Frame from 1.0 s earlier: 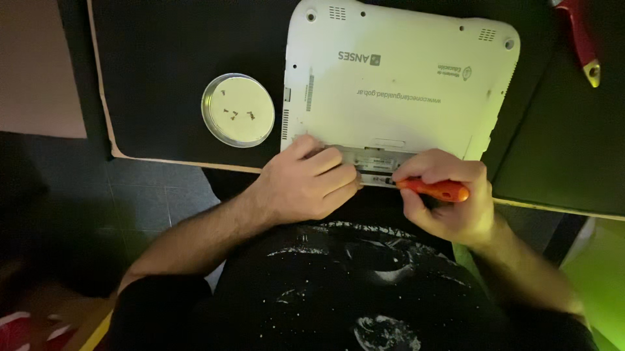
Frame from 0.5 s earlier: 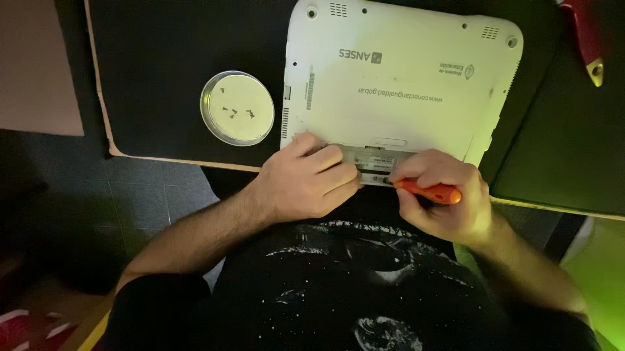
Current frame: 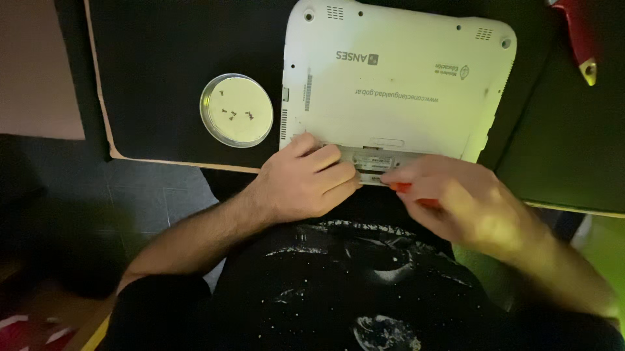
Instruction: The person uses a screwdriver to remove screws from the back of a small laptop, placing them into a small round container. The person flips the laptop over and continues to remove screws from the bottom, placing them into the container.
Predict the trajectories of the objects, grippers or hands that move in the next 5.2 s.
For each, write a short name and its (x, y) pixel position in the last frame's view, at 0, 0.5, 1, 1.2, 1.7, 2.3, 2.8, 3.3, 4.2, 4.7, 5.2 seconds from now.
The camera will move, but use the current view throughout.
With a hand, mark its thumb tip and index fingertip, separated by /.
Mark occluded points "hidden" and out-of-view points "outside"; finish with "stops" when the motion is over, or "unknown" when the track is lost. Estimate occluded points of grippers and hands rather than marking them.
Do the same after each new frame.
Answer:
orange-handled screwdriver: (411, 193) (396, 187) (395, 186) (390, 185) (392, 188) (391, 188) (395, 189) hidden hidden (388, 183) (393, 183)
left hand: (358, 164)/(351, 177) (359, 168)/(356, 178) (355, 162)/(365, 178) (356, 162)/(362, 181) (361, 169)/(360, 179) (360, 165)/(348, 185) (357, 165)/(346, 188) (362, 173)/(348, 189) (358, 165)/(345, 187) stops
right hand: (401, 200)/(413, 194) (409, 202)/(405, 198) (404, 204)/(397, 190) (409, 206)/(396, 196) (388, 205)/(418, 202) (392, 203)/(421, 208) (390, 202)/(431, 210) (377, 218)/(404, 210) (445, 187)/(404, 187) (435, 185)/(421, 202) (439, 183)/(424, 202)

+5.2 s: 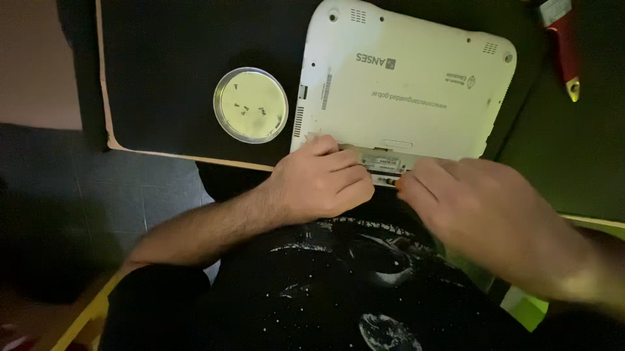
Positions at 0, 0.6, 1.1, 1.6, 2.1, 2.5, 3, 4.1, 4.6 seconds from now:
right hand: (443, 185)/(428, 202) (444, 186)/(425, 205) (380, 211)/(414, 198) (427, 190)/(411, 200) (392, 202)/(407, 191) (405, 203)/(422, 201) (441, 192)/(427, 211) (399, 194)/(421, 205) (412, 188)/(409, 202)

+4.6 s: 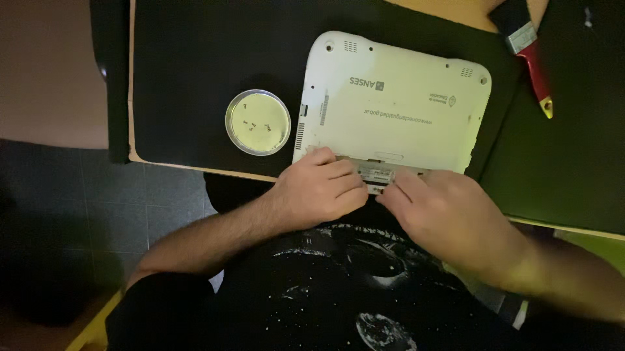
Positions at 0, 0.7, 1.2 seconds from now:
right hand: (404, 196)/(401, 208) (418, 202)/(407, 214) (418, 207)/(403, 206)

